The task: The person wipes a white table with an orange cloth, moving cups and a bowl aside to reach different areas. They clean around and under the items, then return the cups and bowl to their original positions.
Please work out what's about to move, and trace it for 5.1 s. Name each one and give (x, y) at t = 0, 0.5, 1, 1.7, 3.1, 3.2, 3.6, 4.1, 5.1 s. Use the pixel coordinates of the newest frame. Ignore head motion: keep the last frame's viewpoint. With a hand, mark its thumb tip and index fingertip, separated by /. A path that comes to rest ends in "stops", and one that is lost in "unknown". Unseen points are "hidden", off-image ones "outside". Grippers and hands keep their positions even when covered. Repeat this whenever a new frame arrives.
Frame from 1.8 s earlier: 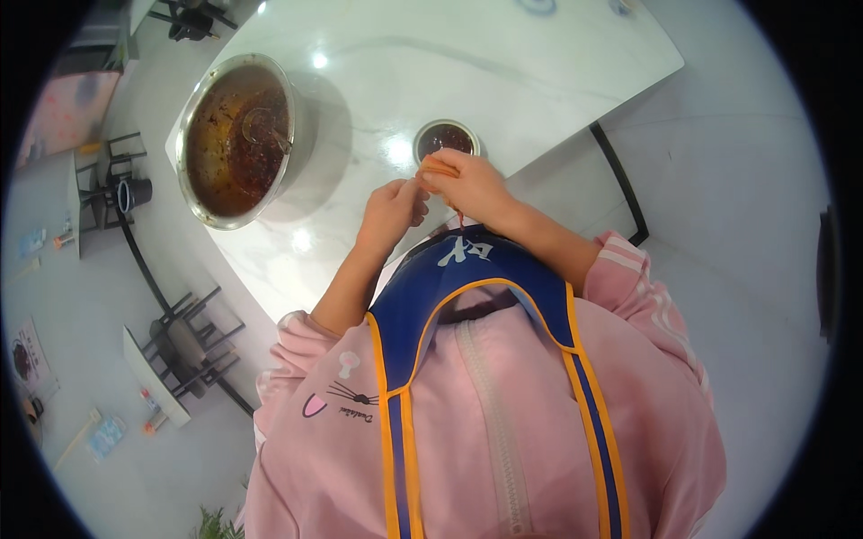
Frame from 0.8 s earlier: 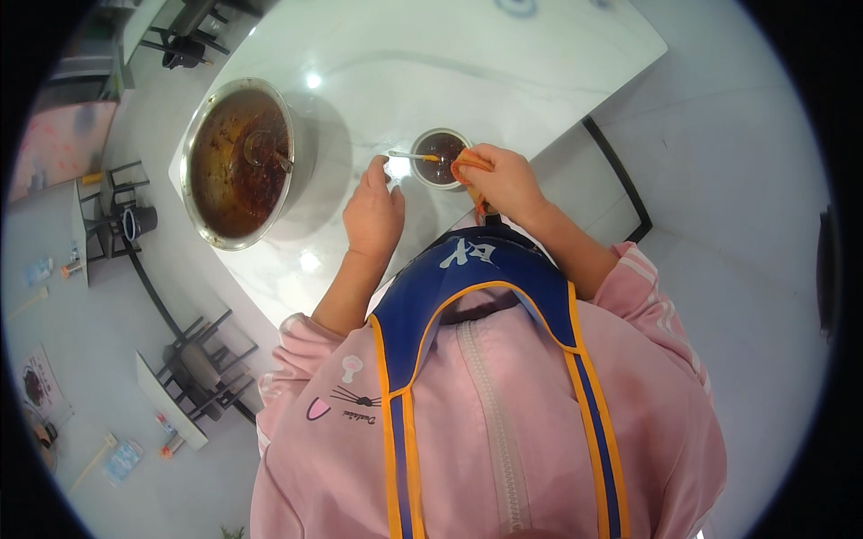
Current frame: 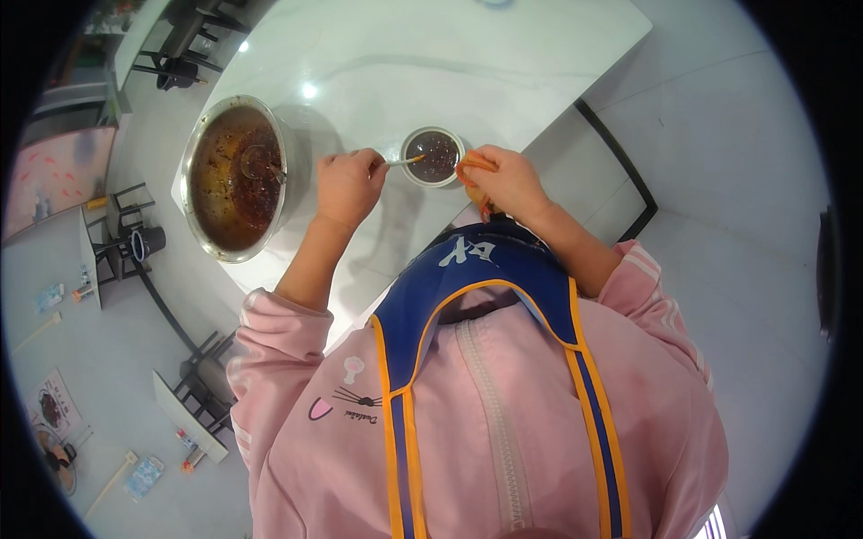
orange cloth: (472, 168) (417, 167) (429, 155) (433, 155) (456, 140) (461, 146) (430, 164) (435, 160) (438, 162)
small white spoon: (405, 162) (404, 164) (403, 166) (406, 176) (416, 174) (418, 178) (399, 181) (415, 184) (419, 180)
left hand: (383, 166)/(376, 166) (396, 170)/(392, 181) (390, 168)/(385, 178) (395, 186)/(394, 190) (399, 197)/(399, 188) (402, 202)/(399, 191) (388, 189)/(400, 200) (401, 187)/(412, 201) (406, 192)/(416, 203)
right hand: (465, 168)/(467, 174) (406, 174)/(409, 163) (426, 159)/(422, 154) (424, 160)/(425, 164) (448, 146)/(447, 134) (456, 151)/(454, 139) (423, 173)/(429, 165) (430, 165)/(429, 157) (435, 167)/(439, 154)

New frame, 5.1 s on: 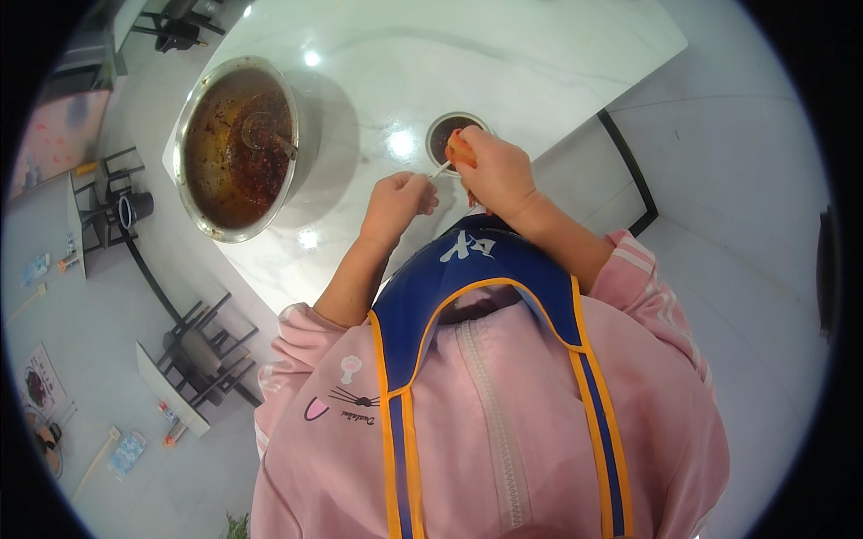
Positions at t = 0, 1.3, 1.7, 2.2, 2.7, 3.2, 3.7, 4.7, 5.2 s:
orange cloth: (461, 151) (474, 187) (413, 210) (389, 213) (411, 189) (427, 208) (425, 204) (414, 189) (424, 197)
small white spoon: (441, 170) (431, 160) (431, 158) (430, 156) (420, 150) (400, 164) (408, 161) (426, 156) (434, 174)
left hand: (423, 179)/(432, 191) (415, 190)/(417, 178) (387, 202)/(385, 181) (352, 168)/(346, 164) (386, 163)/(393, 143) (425, 159)/(414, 157) (416, 153)/(409, 162) (394, 157)/(398, 157) (410, 174)/(412, 174)
right hand: (458, 156)/(463, 143) (466, 176)/(455, 172) (429, 180)/(423, 177) (436, 157)/(431, 151) (429, 150)/(430, 147) (430, 152)/(432, 153) (428, 151)/(431, 152) (440, 155)/(444, 151) (453, 172)/(451, 169)

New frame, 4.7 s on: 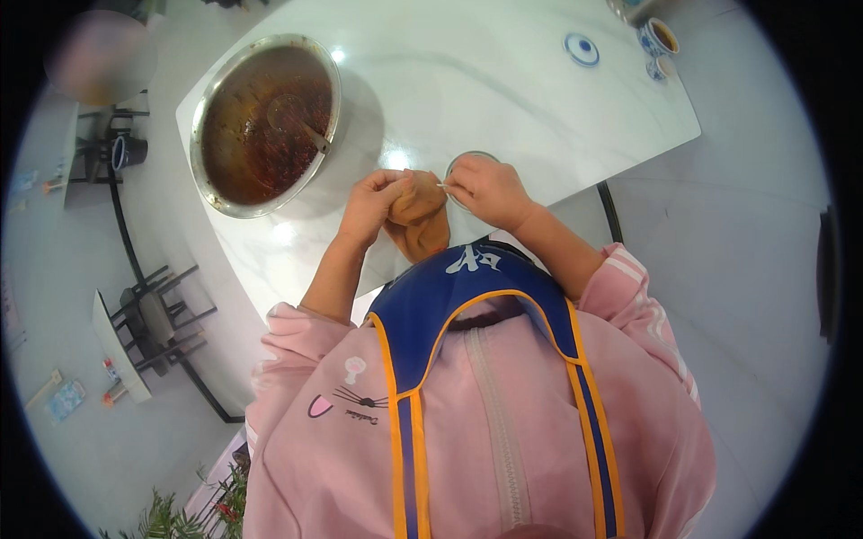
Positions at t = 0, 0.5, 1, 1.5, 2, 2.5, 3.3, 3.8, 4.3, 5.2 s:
orange cloth: (419, 213) (427, 223) (428, 226) (410, 223) (403, 232) (404, 232) (400, 234) (396, 237) (407, 237) (379, 221)
small white spoon: (441, 186) (445, 205) (440, 203) (448, 186) stops
blue and white ceramic lid: (581, 50) (581, 50) (581, 50) (581, 50) (572, 52) (574, 68) (481, 193) (475, 192) (482, 211) (471, 212)
left hand: (409, 179)/(411, 179) (420, 199)/(420, 199) (415, 204)/(412, 197) (377, 205)/(379, 202) (357, 222)/(357, 221) (357, 225)/(358, 225) (346, 219)/(351, 217) (344, 225)/(351, 222) (371, 206)/(371, 203) (372, 210)/(365, 197)
right hand: (452, 188)/(457, 185) (460, 207)/(459, 203) (450, 204)/(453, 201) (483, 141)/(478, 139) (577, 54)/(565, 44) (572, 72)/(569, 63) (484, 184)/(485, 170) (485, 178)/(485, 167) (504, 182)/(504, 169) (469, 219)/(475, 151)

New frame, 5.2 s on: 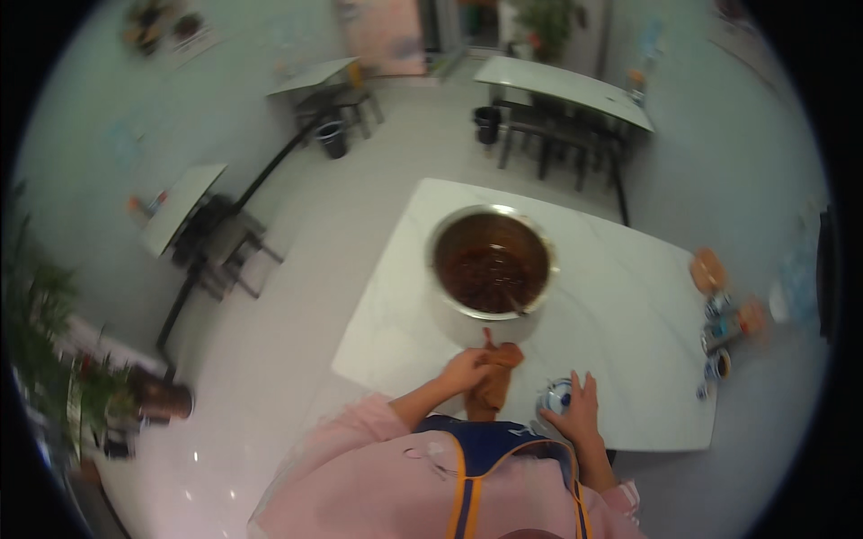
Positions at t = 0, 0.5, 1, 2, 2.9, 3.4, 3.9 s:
left hand: (489, 368)/(488, 357) (476, 366)/(473, 359) (473, 369)/(473, 366) (459, 376)/(463, 372) (457, 382)/(458, 377) (477, 397)/(475, 390) (464, 405)/(464, 396)
right hand: (544, 414)/(576, 374) (543, 418)/(576, 379) (528, 417)/(557, 372) (543, 412)/(556, 375) (539, 413)/(552, 376) (568, 403)/(575, 365) (572, 401)/(576, 363)

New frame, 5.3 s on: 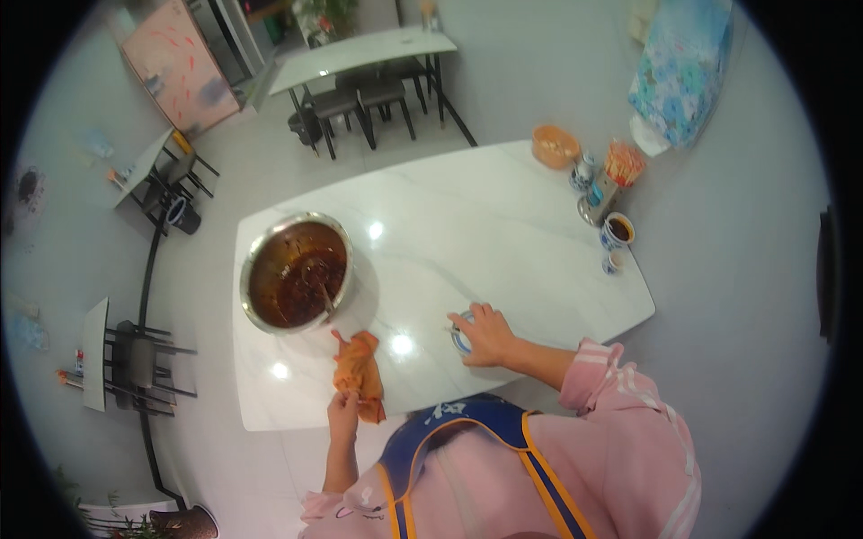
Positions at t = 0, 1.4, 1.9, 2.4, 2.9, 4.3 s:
small white spoon: hidden (373, 356) (379, 345) (389, 347) stops
blue and white chili oil jar: (465, 336) (401, 356) (403, 352) (410, 348) stops
blue and white ceramic lid: (465, 331) (405, 351) (406, 345) (414, 343) (412, 345) (444, 349)
left hand: (354, 392)/(357, 395) (315, 460)/(319, 457) (284, 479)/(288, 477) (300, 473)/(303, 470) (305, 464)/(310, 464) (301, 449)/(304, 448)
right hand: (469, 356)/(453, 316) (418, 372)/(379, 338) (412, 365)/(388, 328) (420, 362)/(397, 326) (421, 346)/(420, 330) (454, 339)/(450, 338)

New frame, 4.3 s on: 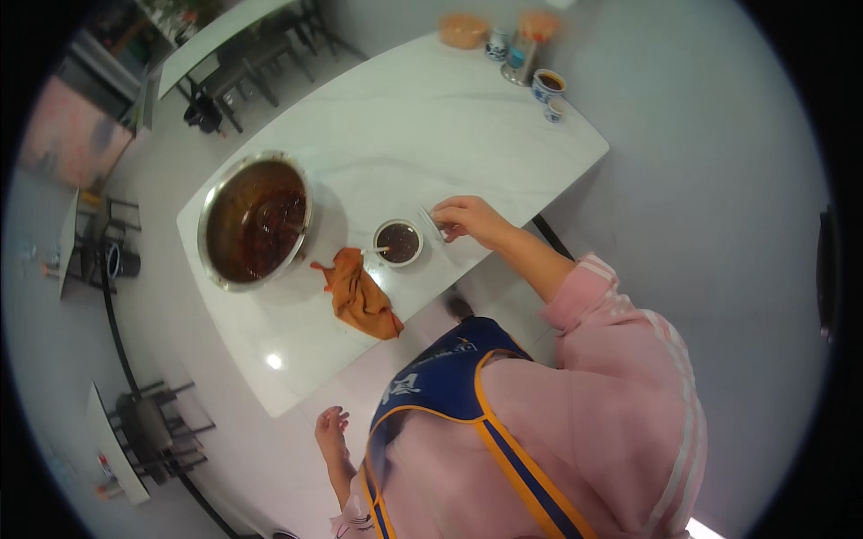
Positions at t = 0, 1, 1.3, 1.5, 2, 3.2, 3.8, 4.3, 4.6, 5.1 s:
orange cloth: (360, 294) (360, 294) (359, 290) (351, 291) (292, 287) (547, 136) (572, 148) stops
blue and white ceramic lid: (433, 225) (509, 175) (487, 179) (479, 181) (474, 179) hidden hidden hidden hidden hidden
small ceramic toothpick cup: (554, 110) (554, 110) (554, 110) (554, 110) (554, 110) (554, 110) (559, 120) (536, 117) (521, 116) (494, 114)
left hand: (333, 410)/(335, 408) (342, 318)/(326, 320) (346, 291)/(326, 293) (315, 284)/(314, 295) (248, 307)/(254, 288) (509, 113)/(501, 119) (562, 131)/(553, 103) (524, 128)/(515, 108) (510, 108)/(499, 85) (542, 93)/(535, 101)
right hand: (439, 212)/(433, 216) (513, 178)/(511, 170) (490, 181)/(487, 173) (483, 182)/(480, 173) (461, 220)/(455, 220) (574, 157)/(566, 158) (583, 147)/(575, 150) (592, 144)/(575, 143) (593, 144)/(581, 144) (596, 150)/(585, 152)

